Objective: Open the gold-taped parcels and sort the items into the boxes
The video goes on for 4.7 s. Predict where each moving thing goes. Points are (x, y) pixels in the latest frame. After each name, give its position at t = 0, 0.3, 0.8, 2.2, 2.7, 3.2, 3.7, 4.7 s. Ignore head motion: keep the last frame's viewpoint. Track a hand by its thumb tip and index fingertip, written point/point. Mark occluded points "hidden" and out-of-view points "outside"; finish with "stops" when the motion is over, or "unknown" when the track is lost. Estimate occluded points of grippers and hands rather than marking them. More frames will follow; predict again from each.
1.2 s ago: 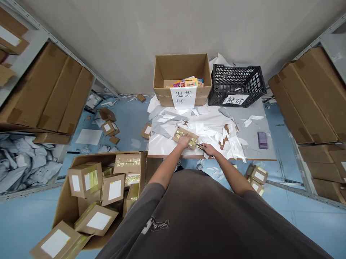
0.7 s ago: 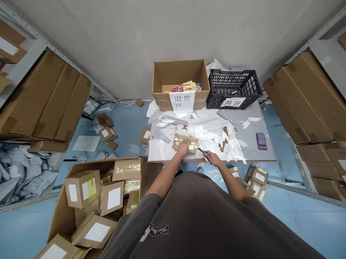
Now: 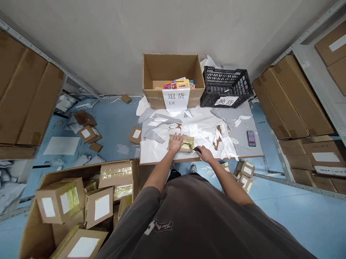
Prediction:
small gold-taped cardboard parcel: (182, 143) (182, 144) (182, 144) (175, 144) stops
black and yellow utility knife: (196, 149) (199, 147) (195, 148) hidden (190, 145) (196, 151) (192, 148) hidden
left hand: (184, 142)/(183, 135) (184, 142)/(184, 136) (183, 144)/(180, 135) (181, 152)/(181, 144) (181, 153)/(180, 143) (182, 147)/(180, 140) (179, 144)/(178, 136) (178, 146)/(175, 137)
right hand: (197, 151)/(196, 147) (199, 150)/(201, 148) (190, 150)/(194, 148) unknown

